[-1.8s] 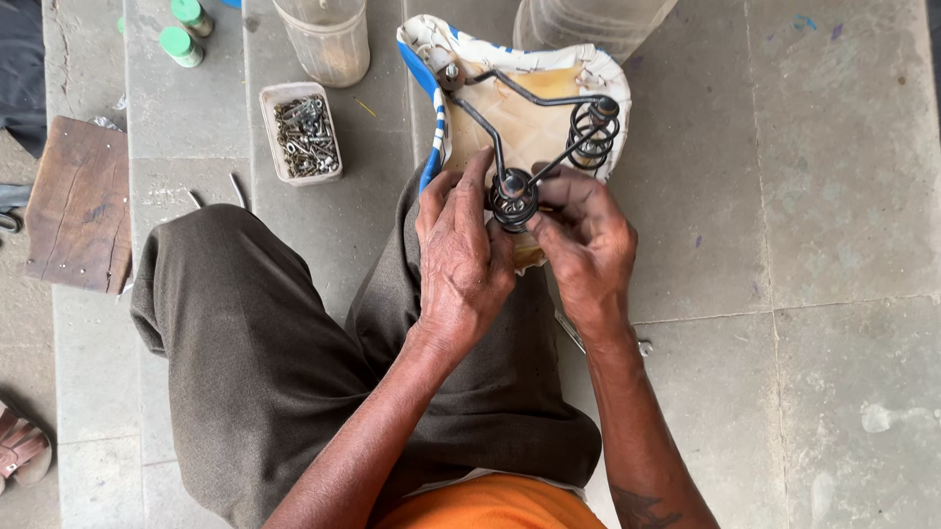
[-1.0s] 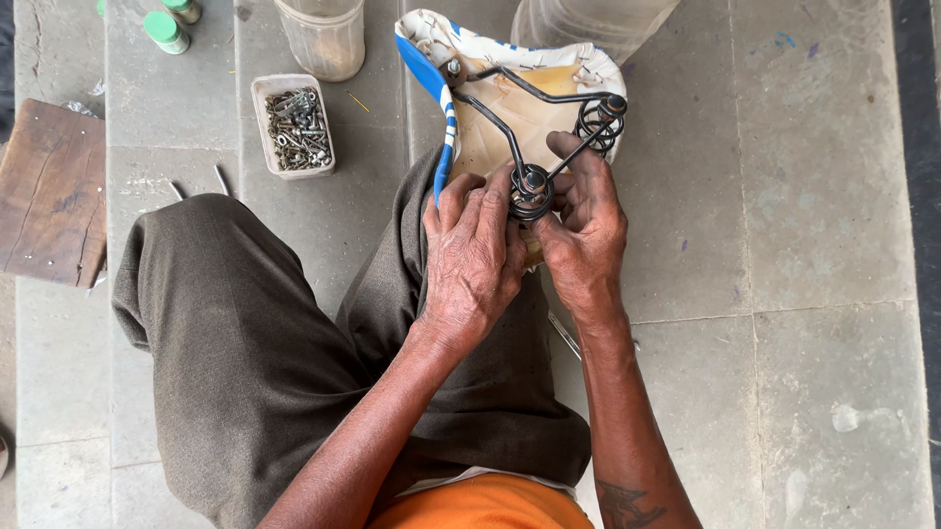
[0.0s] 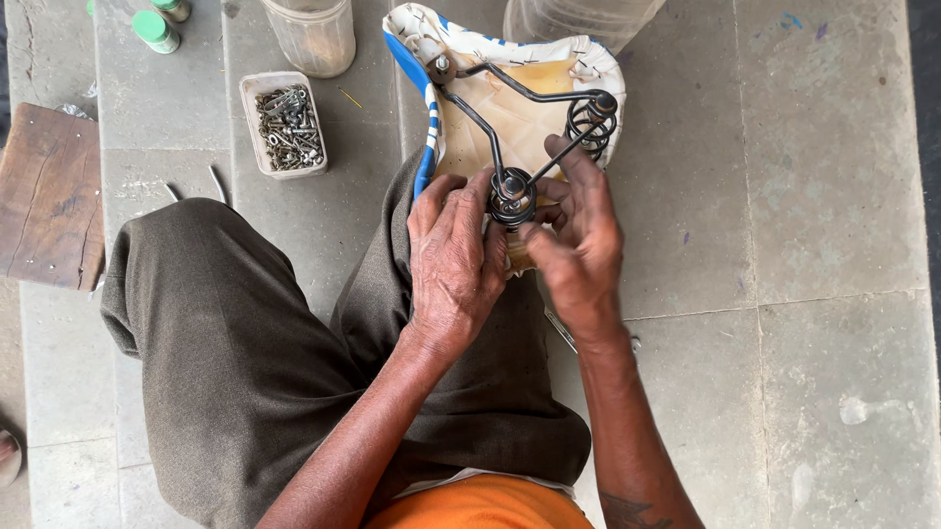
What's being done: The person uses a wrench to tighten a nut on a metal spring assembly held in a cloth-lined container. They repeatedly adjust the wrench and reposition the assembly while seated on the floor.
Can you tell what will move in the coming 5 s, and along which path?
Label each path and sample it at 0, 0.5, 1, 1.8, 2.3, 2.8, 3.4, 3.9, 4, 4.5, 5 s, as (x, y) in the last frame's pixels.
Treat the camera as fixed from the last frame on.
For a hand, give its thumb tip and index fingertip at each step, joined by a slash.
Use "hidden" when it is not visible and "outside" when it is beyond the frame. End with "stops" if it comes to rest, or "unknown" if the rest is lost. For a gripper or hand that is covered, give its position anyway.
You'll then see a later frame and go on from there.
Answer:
blue and white bicycle saddle with springs: (510, 123) (511, 125) (516, 128) (520, 130) (519, 133) (517, 134) (517, 130) (520, 135) (517, 129) (542, 136) (524, 138)
left hand: (496, 228)/(487, 166) (496, 227)/(485, 165) (495, 228)/(484, 166) (497, 226)/(494, 164) (498, 226)/(493, 165) (500, 228)/(492, 170) (490, 238)/(494, 164) (489, 240)/(496, 167) (486, 238)/(490, 164) (458, 171)/(421, 134) (458, 200)/(451, 182)
right hand: (530, 226)/(567, 137) (541, 224)/(561, 145) (566, 226)/(562, 166) (560, 214)/(570, 160) (556, 207)/(567, 161) (568, 202)/(563, 167) (574, 201)/(568, 162) (576, 191)/(563, 169) (573, 202)/(565, 168) (585, 177)/(560, 165) (696, 267)/(694, 250)

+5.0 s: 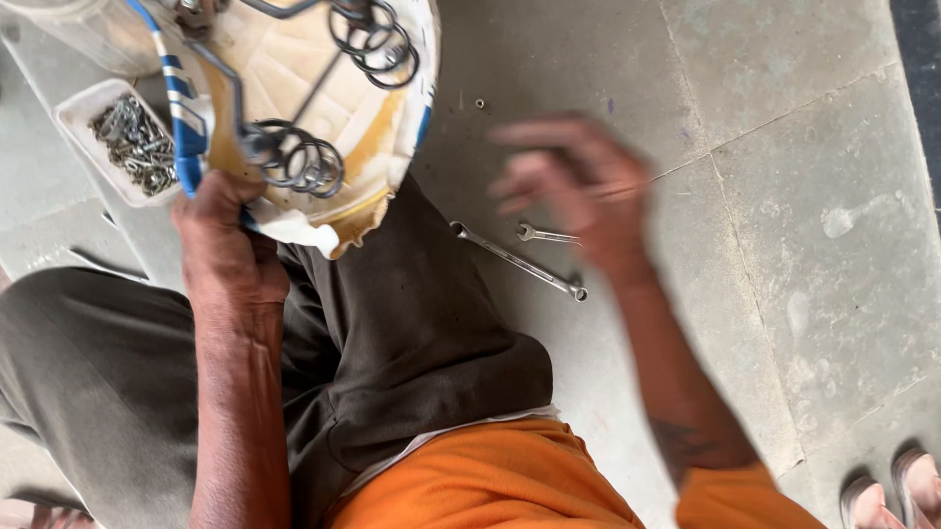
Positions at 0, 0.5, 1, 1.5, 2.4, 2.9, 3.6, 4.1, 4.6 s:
blue and white bicycle saddle with springs: (301, 88) (232, 44) (217, 19) outside outside outside hidden hidden hidden
short open-ended steel wrench: (550, 235) (546, 230) (534, 247) (534, 247) hidden hidden (26, 11) outside (114, 76)
left hand: (255, 191)/(245, 172) (144, 145)/(143, 112) (59, 99)/(89, 92) (56, 121)/(78, 100) outside outside outside outside unknown
right hand: (533, 162)/(521, 145) (567, 245)/(574, 225) (611, 253)/(622, 232) (620, 206)/(638, 168) (581, 121)/(591, 85) (567, 79)/(563, 63) (92, 0)/outside outside (167, 165)/(143, 135)

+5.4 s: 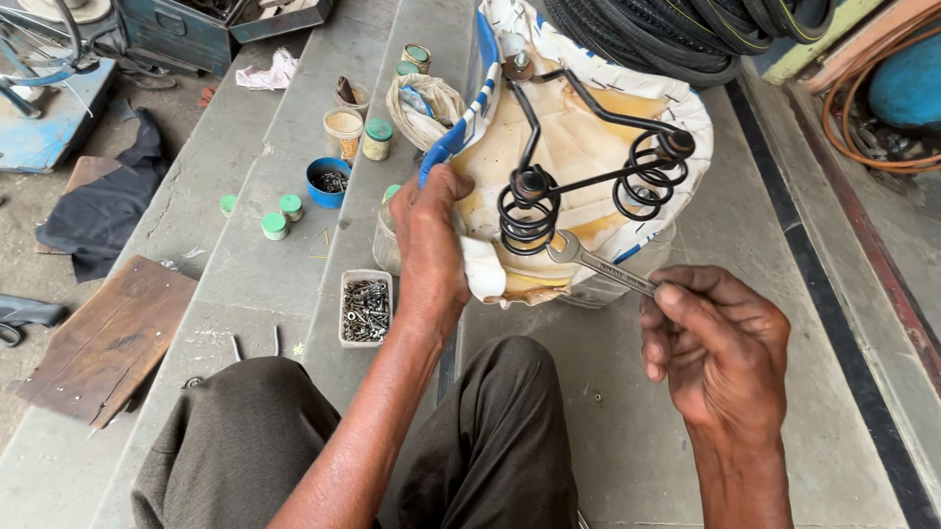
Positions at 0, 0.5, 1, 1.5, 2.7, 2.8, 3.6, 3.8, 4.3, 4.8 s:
blue and white bicycle saddle with springs: (573, 154) (586, 169) (588, 180) (571, 181) (579, 156) (568, 158) (586, 174) (577, 164) (589, 175) (574, 181)
short open-ended steel wrench: (609, 269) (601, 268) (603, 260) (626, 271) (567, 290) (526, 295) (594, 269) (562, 293) (595, 275) (534, 311)
left hand: (454, 179)/(472, 193) (472, 186)/(482, 200) (477, 188)/(485, 203) (469, 186)/(478, 201) (467, 200)/(468, 205) (456, 197)/(463, 211) (471, 208)/(466, 216) (465, 200)/(465, 211) (472, 197)/(474, 215) (468, 192)/(473, 214)
right hand: (678, 294)/(667, 283) (659, 285)/(651, 275) (659, 265)/(653, 256) (684, 314)/(679, 294) (580, 326)/(585, 304) (533, 351)/(540, 328) (644, 287)/(632, 274) (572, 322)/(569, 305) (644, 309)/(632, 290) (537, 356)/(540, 328)

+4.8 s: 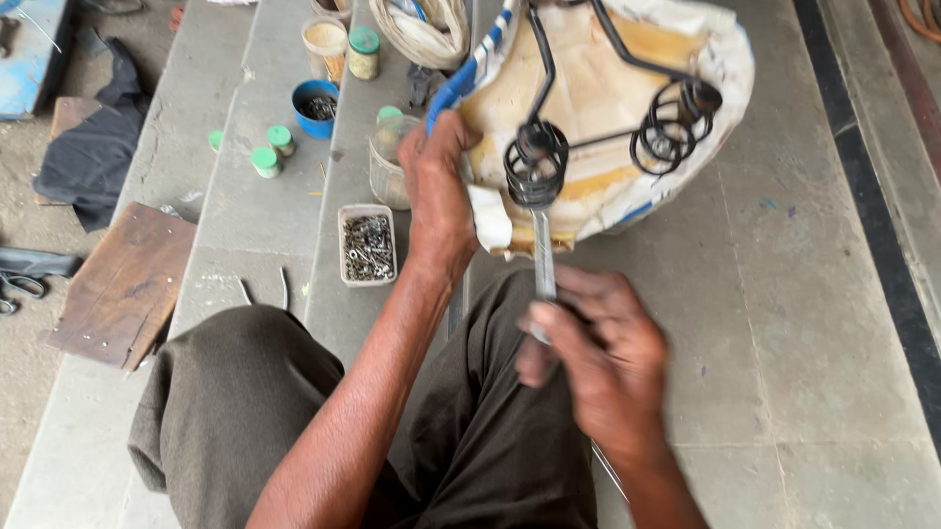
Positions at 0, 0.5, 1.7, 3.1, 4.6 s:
blue and white bicycle saddle with springs: (591, 103) (610, 114) (623, 118) (633, 129) (610, 137)
short open-ended steel wrench: (543, 262) (617, 227) (618, 233) (634, 226) (626, 275)
left hand: (464, 123)/(471, 150) (474, 131)/(482, 154) (487, 136)/(486, 160) (498, 137)/(499, 162) (492, 147)/(490, 171)
right hand: (546, 313)/(550, 281) (668, 256)/(655, 236) (655, 256)/(647, 234) (686, 246)/(675, 229) (658, 317)/(653, 288)

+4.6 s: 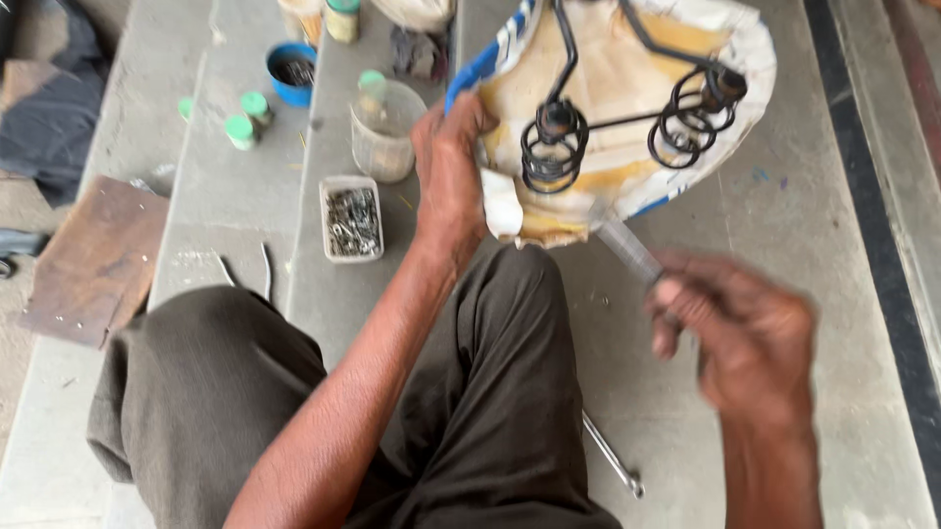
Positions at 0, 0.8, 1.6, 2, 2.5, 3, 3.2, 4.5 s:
blue and white bicycle saddle with springs: (610, 96) (619, 112) (619, 103) (635, 100) (711, 144) (700, 143) (668, 156) (562, 158)
short open-ended steel wrench: (628, 250) (628, 208) (636, 217) (637, 215) (666, 286) (652, 289) (637, 291) (568, 268)
left hand: (478, 112)/(478, 140) (504, 111)/(499, 144) (497, 117)/(491, 144) (499, 121)/(508, 133) (587, 174)/(590, 196) (581, 176)/(586, 188) (554, 183)/(559, 194) (472, 188)/(485, 203)
right hand: (662, 293)/(657, 262) (669, 212)/(664, 193) (682, 239)/(666, 221) (647, 236)/(642, 224) (667, 333)/(665, 290) (648, 344)/(641, 304) (651, 334)/(642, 317) (600, 304)/(588, 268)

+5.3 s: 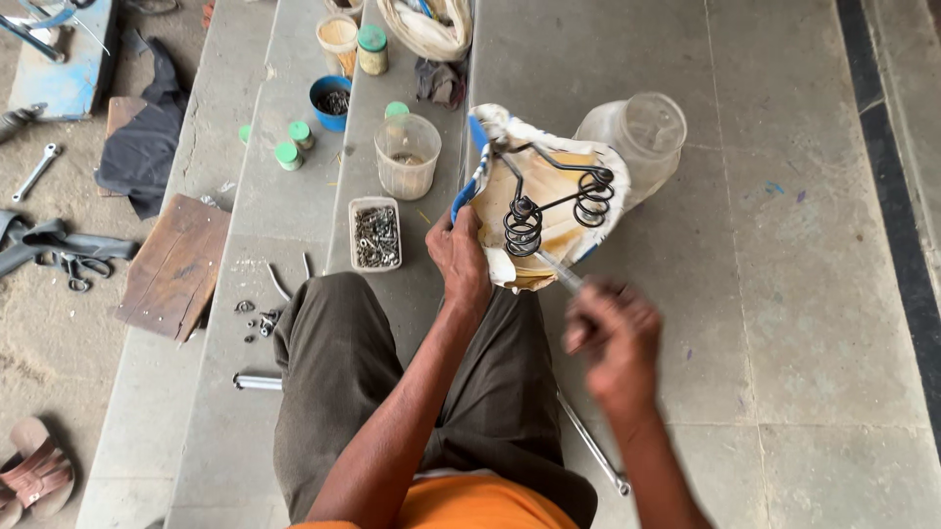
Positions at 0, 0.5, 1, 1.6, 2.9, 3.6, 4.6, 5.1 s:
blue and white bicycle saddle with springs: (540, 194) (531, 196) (515, 207) (547, 169) (594, 154) (615, 169) (633, 180) (636, 178)
short open-ended steel wrench: (563, 273) (518, 286) (508, 291) (582, 234) (586, 294) (613, 251) (615, 277) (653, 265)
left hand: (467, 213)/(476, 230) (459, 216)/(471, 232) (451, 219)/(458, 227) (464, 190)/(472, 203) (501, 162)/(503, 184) (522, 173)/(521, 192) (537, 178)/(530, 200) (533, 177)/(528, 202)
right hand: (588, 293)/(589, 292) (523, 322)/(522, 317) (512, 315)/(508, 315) (611, 256)/(603, 250) (606, 330)/(603, 320) (631, 261)/(628, 255) (622, 292)/(624, 288) (695, 297)/(690, 282)

